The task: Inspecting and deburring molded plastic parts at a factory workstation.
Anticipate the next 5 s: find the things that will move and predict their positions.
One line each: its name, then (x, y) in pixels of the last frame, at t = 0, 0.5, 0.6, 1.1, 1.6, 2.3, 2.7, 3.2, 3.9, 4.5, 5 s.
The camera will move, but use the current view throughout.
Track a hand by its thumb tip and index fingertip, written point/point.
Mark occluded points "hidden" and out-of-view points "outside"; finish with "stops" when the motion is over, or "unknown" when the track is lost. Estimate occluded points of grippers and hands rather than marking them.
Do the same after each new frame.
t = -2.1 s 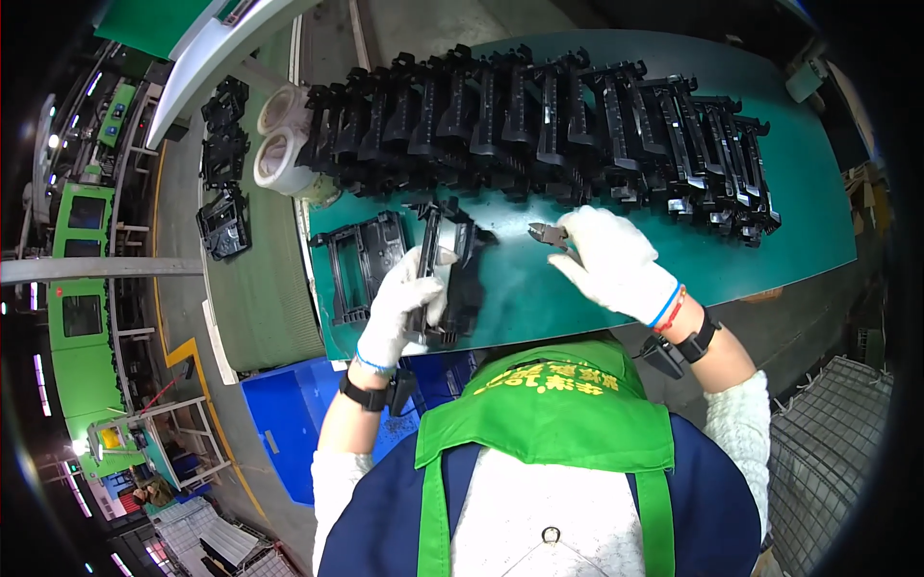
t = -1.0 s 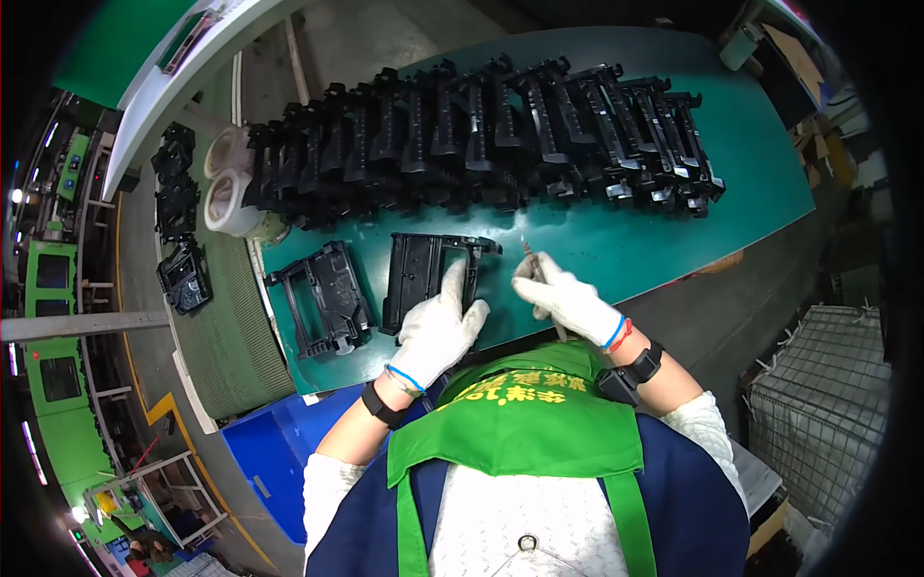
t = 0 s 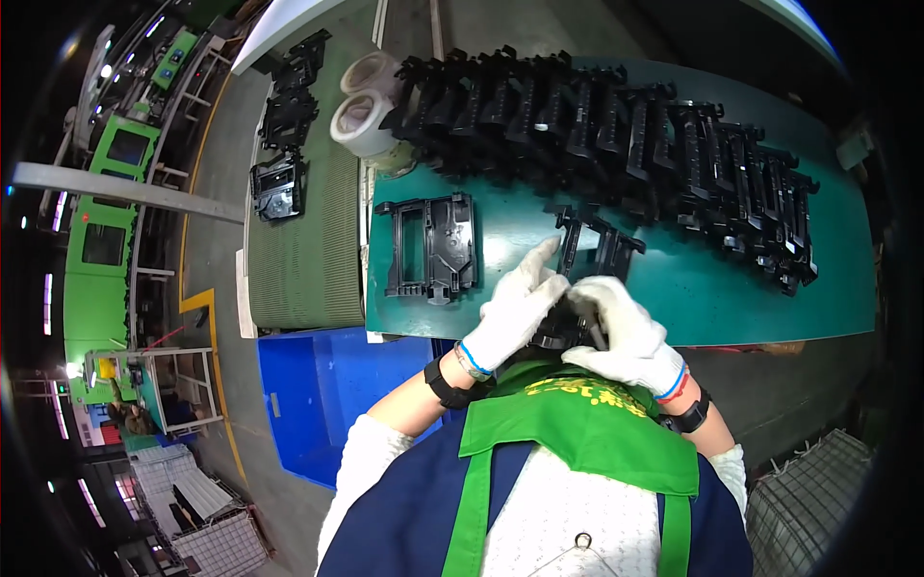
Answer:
metal cutting pliers: (592, 326) (544, 317) (539, 316) (697, 375) (839, 397) (811, 291) (809, 283) (820, 304) (846, 351) (830, 338) (835, 363)
black molded plastic frame: (589, 277) (582, 278) (583, 276) (665, 298) (842, 344) (797, 248) (795, 240) (805, 248) (825, 292) (821, 287) (814, 288)
black molded plastic frame: (430, 248) (432, 249) (433, 248) (552, 290) (845, 285) (812, 233) (816, 229) (829, 257) stops
left hand: (562, 283)/(557, 244) (402, 256)/(383, 230) (404, 257)/(390, 232) (530, 322)/(550, 236) (855, 309)/(850, 238) (809, 254)/(802, 238) (807, 275)/(811, 254) (767, 260)/(785, 213) (693, 235)/(698, 179) (696, 243)/(710, 198) (683, 246)/(701, 201)
right hand: (574, 344)/(578, 296) (566, 334)/(554, 310) (560, 330)/(551, 309) (693, 387)/(692, 354) (821, 386)/(835, 372) (799, 306)/(806, 278) (801, 301)/(807, 273) (811, 308)/(819, 283) (842, 335)/(849, 345) (832, 323)/(828, 328) (835, 339)/(836, 342)

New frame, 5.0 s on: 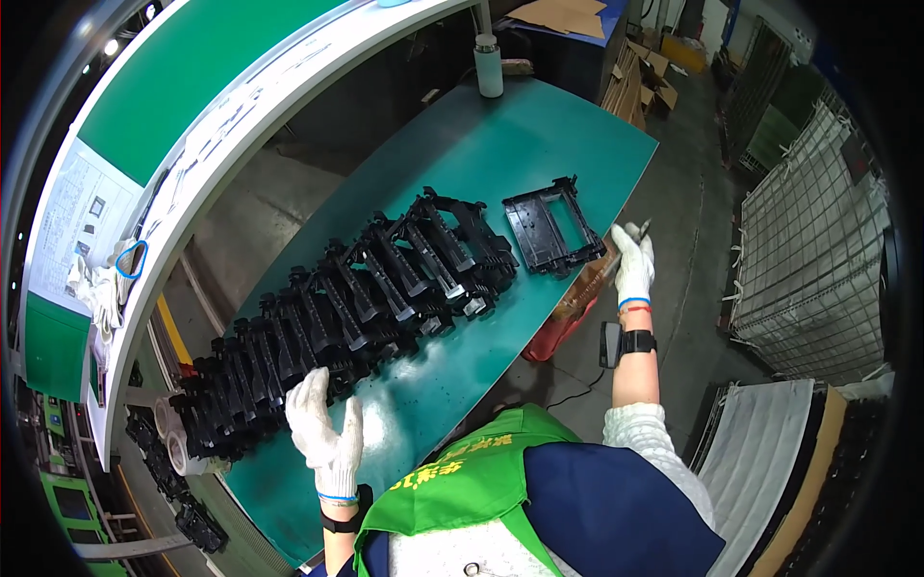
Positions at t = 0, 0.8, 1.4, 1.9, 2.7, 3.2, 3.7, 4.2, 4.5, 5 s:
metal cutting pliers: (640, 237) (622, 214) (607, 196) (543, 236) (541, 257) (565, 257) (469, 408) (338, 446) (307, 525) (308, 524)
black molded plastic frame: (552, 228) (550, 226) (539, 208) (495, 225) (491, 224) (484, 228) stops
left hand: (349, 404)/(323, 372) (350, 414)/(324, 385) (353, 419)/(330, 389) (369, 422)/(349, 392) (380, 426)/(360, 395) (390, 423)/(365, 395) (377, 460)/(351, 437) (320, 517)/(302, 507) (295, 543)/(277, 534) (265, 548)/(252, 543)
right hand: (614, 227)/(623, 223) (602, 239)/(602, 245) (577, 209)/(584, 200) (532, 262)/(532, 238) (524, 266)/(522, 246) (558, 272)/(557, 242) (474, 437)/(460, 420) (350, 469)/(333, 446) (314, 528)/(301, 518) (306, 528)/(305, 515)

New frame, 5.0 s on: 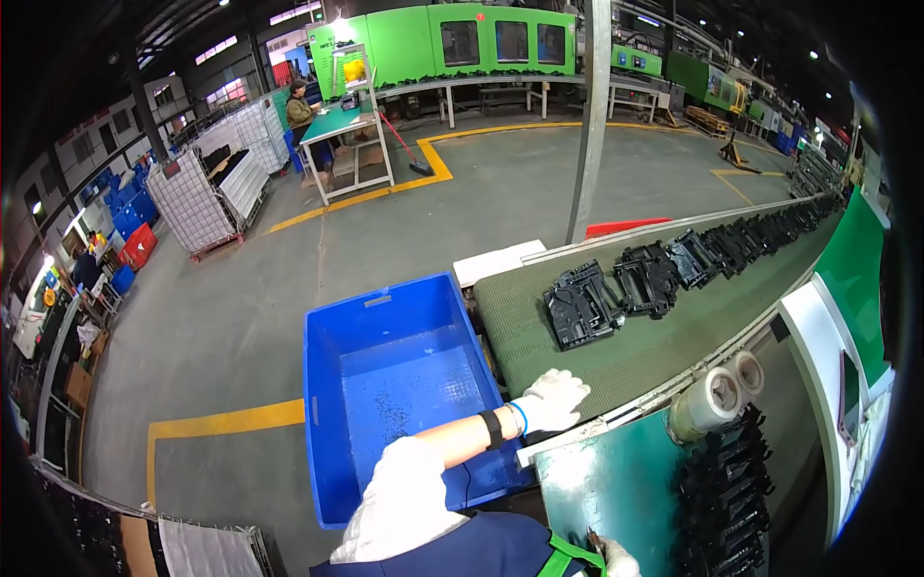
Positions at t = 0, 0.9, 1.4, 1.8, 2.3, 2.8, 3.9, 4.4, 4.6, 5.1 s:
metal cutting pliers: (595, 544) (600, 545) (591, 546) (595, 546) (634, 520) outside outside outside outside outside
black molded plastic frame: (582, 304) (574, 307) (573, 294) (576, 300) (609, 455) outside outside outside outside outside
black molded plastic frame: hidden hidden (570, 303) (569, 311) (590, 451) (604, 559) (647, 522) stops
left hand: (573, 415)/(581, 391) (584, 352)/(582, 344) (593, 317)/(590, 300) (602, 340)/(597, 312) (649, 428)/(623, 427) (642, 552)/(650, 553) (620, 557)/(648, 549) (622, 558)/(648, 551) (628, 571)/(652, 572) outside
right hand: (596, 551)/(602, 538) (597, 559)/(602, 542) (586, 559)/(597, 543) (587, 558)/(598, 545) (604, 531)/(629, 506) outside outside outside outside outside

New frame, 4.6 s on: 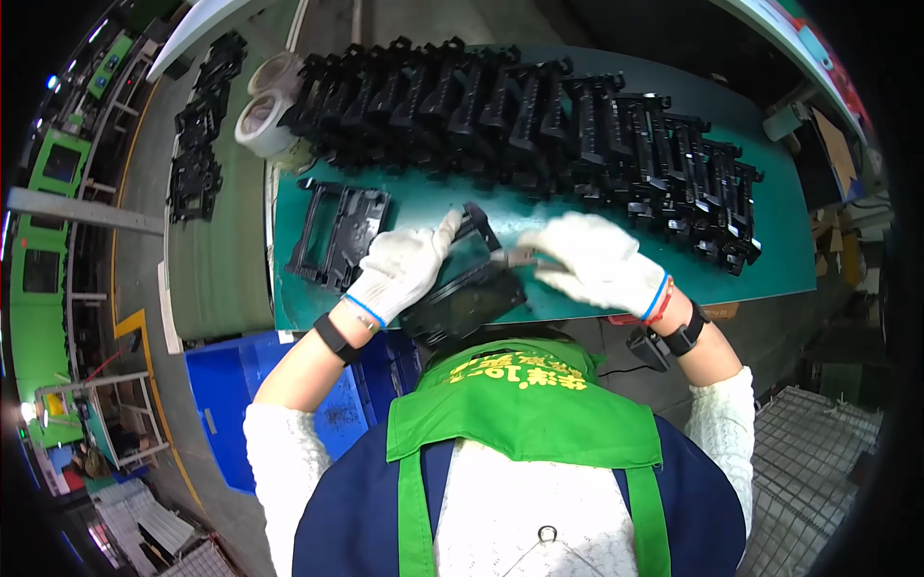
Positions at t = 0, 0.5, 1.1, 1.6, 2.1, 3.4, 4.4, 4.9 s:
metal cutting pliers: (517, 257) (546, 233) (583, 192) (543, 235) (577, 238) (496, 314) (813, 406) (784, 312)
black molded plastic frame: (459, 286) (481, 283) (454, 245) (433, 221) (453, 232) (497, 256) (836, 332) (786, 269)
black molded plastic frame: (339, 235) (339, 235) (339, 235) (339, 235) (339, 235) (339, 235) (770, 287) (762, 226)
left hand: (430, 246)/(447, 212) (454, 254)/(493, 226) (420, 245)/(427, 213) (396, 238)/(407, 225) (416, 245)/(429, 237) (430, 269)/(427, 260) (775, 297)/(764, 209) (780, 237)/(773, 212)
right hand: (541, 280)/(528, 252) (568, 251)/(547, 218) (569, 218)/(565, 184) (533, 252)/(537, 213) (557, 251)/(570, 215) (512, 326)/(498, 303) (792, 381)/(802, 369) (760, 299)/(770, 291)

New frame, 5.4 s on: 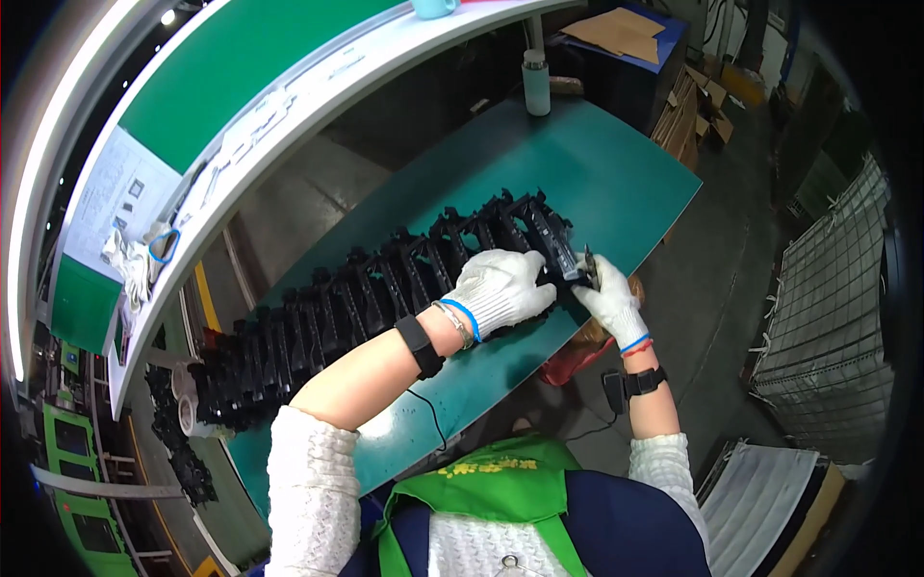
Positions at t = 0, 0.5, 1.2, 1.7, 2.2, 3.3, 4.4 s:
metal cutting pliers: (589, 268) (611, 311) (461, 400) (368, 441) stops
nested batch of black plastic frames: (469, 260) (469, 260) (469, 260) (469, 260) (484, 273) (464, 278) (485, 269)
left hand: (542, 296)/(534, 268) (451, 390)/(444, 345) (451, 297)/(400, 283) (458, 295)/(404, 288) (459, 295)/(409, 288) (367, 305)/(359, 296) (391, 282)/(399, 293)
right hand: (576, 289)/(578, 263) (589, 311)/(596, 289) (367, 441)/(358, 425) (544, 279)/(558, 256) (507, 246)/(523, 228) (511, 238)/(541, 230) (532, 231)/(540, 226)

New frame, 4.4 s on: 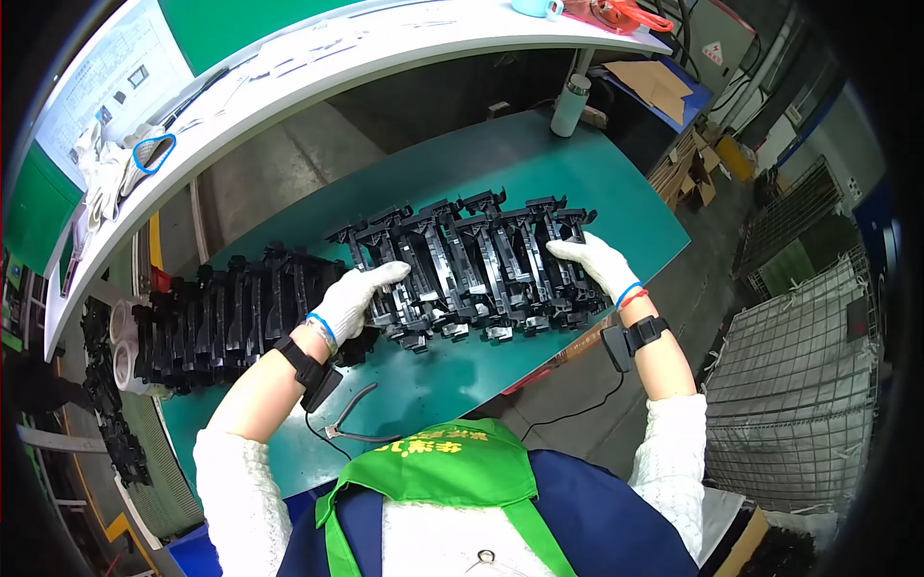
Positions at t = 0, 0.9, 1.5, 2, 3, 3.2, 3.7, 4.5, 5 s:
nested batch of black plastic frames: (476, 268) (473, 269) (477, 275) (482, 272) (471, 287) (471, 289) (467, 294) (470, 302) (507, 344)
left hand: (403, 262)/(404, 275) (397, 261)/(401, 271) (399, 249)/(405, 263) (401, 247)/(401, 257) (386, 277)/(393, 286) (387, 286)/(390, 291) (383, 301)/(389, 312) (388, 306)/(391, 314) (438, 358)/(435, 364)
right hand: (552, 246)/(555, 242) (543, 252)/(565, 242) (550, 246)/(545, 243) (553, 246)/(552, 250) (545, 251)/(540, 263) (548, 257)/(545, 267) (538, 268)/(531, 271) (533, 275)/(527, 278) (586, 302)/(569, 292)

